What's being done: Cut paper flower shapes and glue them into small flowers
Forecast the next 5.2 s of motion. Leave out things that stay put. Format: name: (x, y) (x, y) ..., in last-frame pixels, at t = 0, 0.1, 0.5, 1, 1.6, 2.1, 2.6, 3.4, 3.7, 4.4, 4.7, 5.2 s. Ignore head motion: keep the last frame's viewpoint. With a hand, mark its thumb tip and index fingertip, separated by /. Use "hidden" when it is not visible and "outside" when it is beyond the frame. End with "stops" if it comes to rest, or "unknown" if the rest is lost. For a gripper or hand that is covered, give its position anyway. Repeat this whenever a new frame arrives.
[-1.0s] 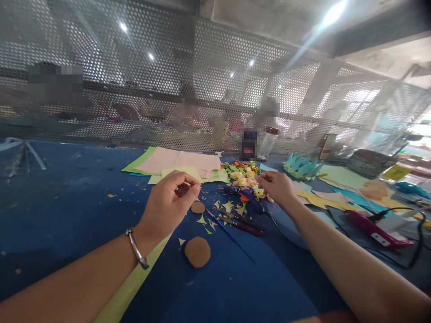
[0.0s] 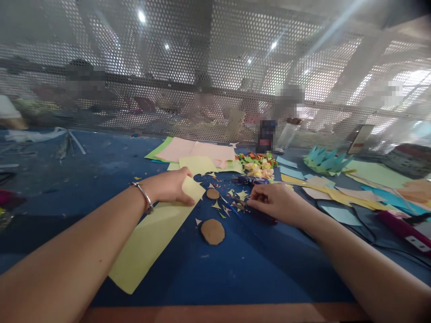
long yellow paper strip: (154, 235) (151, 226) (143, 191) stops
yellow paper sheet with cut edge: (197, 165) (197, 165) (197, 165) (197, 166) (215, 138) (223, 164) (195, 139) (191, 141) (216, 144) (224, 137) (226, 133) (224, 138)
small cardboard disc: (213, 194) (213, 194) (213, 194) (213, 194) (213, 194) (213, 194) (213, 194) (220, 180) (224, 181) stops
small dark thread snips: (248, 208) (244, 208) (244, 209) (247, 202) (260, 184) (255, 174) (247, 176) (236, 172) (241, 172) (245, 169) stops
left hand: (193, 203)/(192, 179) (180, 189)/(185, 167) (175, 170)/(172, 159) (191, 166)/(188, 159) (208, 143)/(208, 133) (219, 159)/(225, 150) (209, 155)/(208, 162) (203, 152)/(209, 157) (219, 161)/(227, 166) (238, 178)/(240, 164) (232, 175)/(234, 168) (229, 172)/(233, 174)
right hand: (249, 202)/(255, 207) (251, 207)/(254, 210) (254, 209)/(256, 212) (255, 206)/(256, 207) (256, 178)/(260, 182) (245, 179)/(246, 183) (236, 183)/(239, 186) (226, 176)/(229, 184) (228, 176)/(233, 183) stops

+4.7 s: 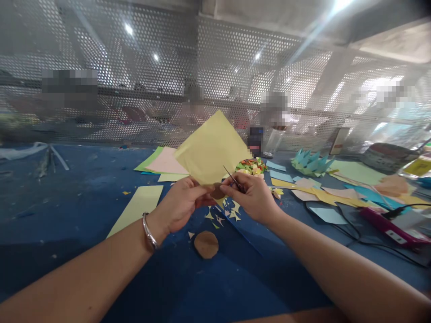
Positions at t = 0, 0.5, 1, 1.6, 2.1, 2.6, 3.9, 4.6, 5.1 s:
yellow paper sheet with cut edge: (213, 150) (212, 154) (186, 148) (182, 151) (183, 150) (182, 144) (238, 151) (233, 170) (244, 161)
small cardboard disc: (218, 190) (217, 191) (208, 178) (209, 175) (214, 178) (210, 176) (213, 184) (200, 175) (208, 182)
small dark thread snips: (235, 180) (234, 181) (239, 175) (227, 180) (229, 177) (228, 171) (223, 181) stops
left hand: (222, 187)/(224, 180) (220, 184)/(224, 185) (212, 176)/(212, 177) (214, 175)/(214, 172) (219, 176)/(220, 174) (217, 175)/(218, 175) (218, 183)/(207, 170) (207, 177)/(194, 162) (216, 181)/(204, 165)
right hand: (222, 187)/(224, 190) (222, 188)/(224, 191) (227, 177)/(228, 180) (223, 181)/(226, 196) (224, 178)/(231, 195) (228, 174)/(236, 193) (223, 179)/(229, 200) stops

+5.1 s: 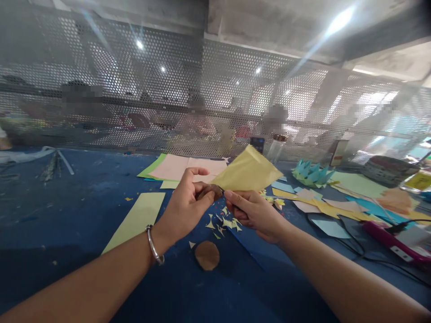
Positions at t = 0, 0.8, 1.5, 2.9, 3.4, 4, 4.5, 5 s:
yellow paper sheet with cut edge: (248, 171) (239, 178) (237, 184) (221, 194) (228, 216) stops
small cardboard disc: (212, 191) (216, 193) (215, 191) (214, 197) (221, 194) stops
small dark thread snips: (224, 192) (224, 193) (224, 192) (234, 190) (240, 187) (228, 193) stops
left hand: (220, 191)/(209, 174) (220, 196)/(217, 195) (220, 196)/(218, 194) (229, 202)/(217, 189) (229, 192)/(228, 190) (226, 191)/(225, 197) (230, 197)/(230, 201) (229, 198)/(229, 204)
right hand: (224, 191)/(231, 210) (224, 191)/(233, 209) (223, 192)/(235, 211) (223, 199)/(229, 203) (227, 195)/(231, 199) (229, 192)/(232, 208) (229, 194)/(236, 211) (229, 194)/(239, 211)

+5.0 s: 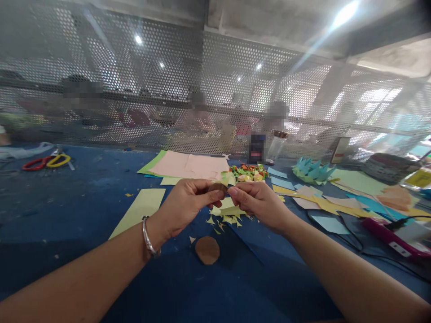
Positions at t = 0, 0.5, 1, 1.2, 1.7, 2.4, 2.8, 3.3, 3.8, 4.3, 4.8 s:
left hand: (229, 193)/(229, 199) (229, 197)/(228, 200) (229, 200)/(228, 206) (227, 200)/(225, 207) (223, 198)/(222, 200) (222, 189)/(214, 189) (225, 192)/(219, 187) (224, 189)/(210, 176) (226, 193)/(212, 178) (228, 190)/(213, 180) (226, 190)/(217, 184)
right hand: (229, 190)/(239, 206) (229, 191)/(241, 208) (228, 193)/(241, 209) (227, 194)/(240, 210) (230, 186)/(239, 201) (225, 190)/(231, 201) (226, 191)/(232, 200) (223, 197)/(231, 204) (223, 195)/(235, 206) stops

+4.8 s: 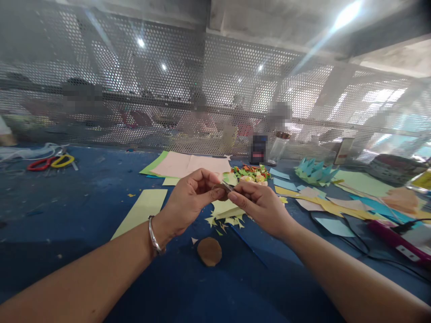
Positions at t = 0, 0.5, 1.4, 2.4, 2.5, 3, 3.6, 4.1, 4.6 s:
small dark thread snips: (229, 188) (230, 188) (231, 187) (235, 194) (238, 189) (230, 188) stops
left hand: (229, 191)/(220, 184) (228, 191)/(218, 183) (229, 191)/(219, 184) (233, 205)/(231, 200) (231, 199)/(230, 194) (228, 188)/(222, 186) (230, 189)/(223, 189) (226, 186)/(223, 185) (226, 187)/(219, 179)

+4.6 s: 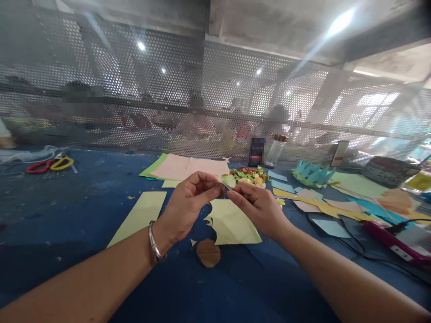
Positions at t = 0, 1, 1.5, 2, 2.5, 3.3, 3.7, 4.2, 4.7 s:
yellow paper sheet with cut edge: (233, 223) (233, 223) (233, 223) (233, 223) (233, 223) (233, 223) (233, 223) (238, 213) (193, 180)
small cardboard disc: (220, 189) (215, 190) (216, 191) (216, 193) (216, 199) (234, 250) (239, 255) stops
small dark thread snips: (228, 188) (229, 187) (228, 191) (226, 192) (226, 192) (249, 213) (246, 214) (253, 206) (253, 212)
left hand: (224, 189)/(218, 182) (225, 192)/(209, 180) (223, 195)/(217, 193) (224, 198)/(220, 196) (227, 203)/(225, 199) (229, 229)/(225, 221) (215, 207)/(211, 199) (218, 192)/(214, 192) (172, 168)/(169, 168)
right hand: (228, 193)/(237, 205) (229, 192)/(241, 205) (227, 195)/(240, 208) (226, 198)/(239, 210) (228, 196)/(240, 209) (241, 217)/(257, 224) (239, 218)/(251, 224) (245, 209)/(259, 217) (243, 213)/(256, 219)

